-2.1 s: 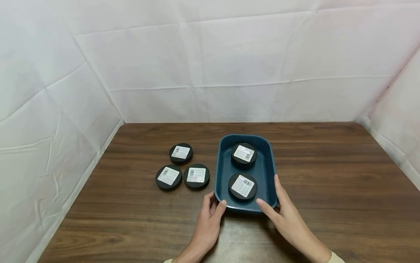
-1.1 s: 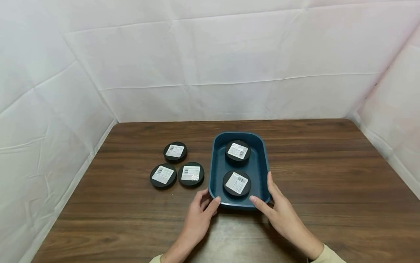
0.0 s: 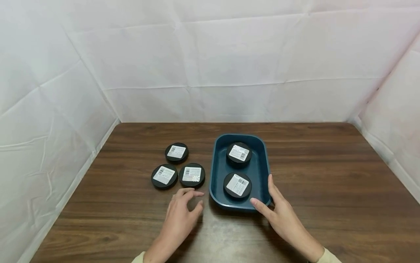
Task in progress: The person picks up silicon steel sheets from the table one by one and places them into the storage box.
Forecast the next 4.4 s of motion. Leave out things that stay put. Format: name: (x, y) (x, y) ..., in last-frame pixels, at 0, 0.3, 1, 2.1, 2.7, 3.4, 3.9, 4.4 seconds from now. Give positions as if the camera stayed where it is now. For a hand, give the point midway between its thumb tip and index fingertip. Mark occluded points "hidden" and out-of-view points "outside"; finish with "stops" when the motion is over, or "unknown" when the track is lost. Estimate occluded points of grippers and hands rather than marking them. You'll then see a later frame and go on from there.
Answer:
left hand: (205, 197) (200, 195) (190, 190) (195, 179) (200, 177) stops

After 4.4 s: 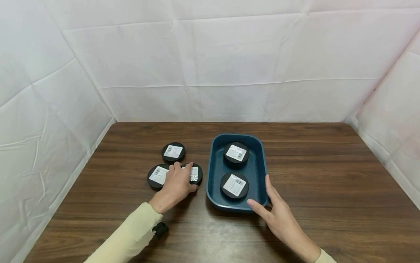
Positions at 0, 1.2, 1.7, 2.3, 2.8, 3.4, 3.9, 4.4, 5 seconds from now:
black round disc with white label: (190, 175) (190, 175) (188, 173) (190, 172) (197, 174) (213, 176) (223, 176) (229, 179) (233, 181)
left hand: (197, 174) (197, 173) (194, 172) (196, 171) (204, 173) (220, 174) (229, 176) (234, 177) (239, 180)

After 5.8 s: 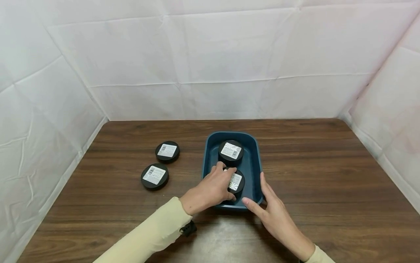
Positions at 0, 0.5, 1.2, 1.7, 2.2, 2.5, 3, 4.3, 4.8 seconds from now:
left hand: (237, 181) (236, 180) (236, 181) (239, 181) (228, 184) (222, 183) (205, 182) (166, 172) (161, 171)

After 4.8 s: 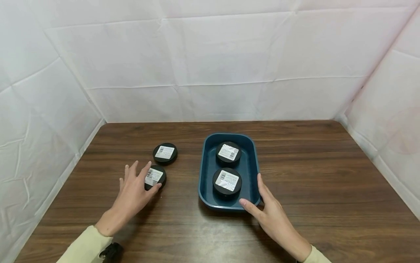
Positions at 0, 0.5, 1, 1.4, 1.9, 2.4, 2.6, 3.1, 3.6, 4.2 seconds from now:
black round disc with white label: (153, 178) (153, 178) (153, 178) (153, 178) (154, 178) (158, 181) (161, 181) (168, 180) (177, 179) (186, 174)
left hand: (159, 172) (161, 173) (163, 177) (162, 178) (163, 178) (167, 179) (169, 180) (176, 178) (185, 179) (194, 173)

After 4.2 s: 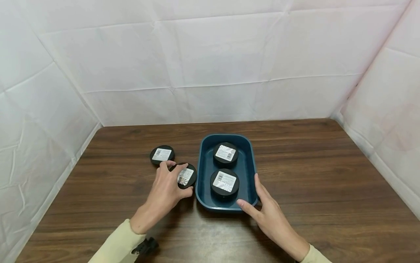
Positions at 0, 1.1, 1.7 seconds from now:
black round disc with white label: (183, 176) (187, 164) (201, 163)
left hand: (191, 175) (197, 163) (209, 163)

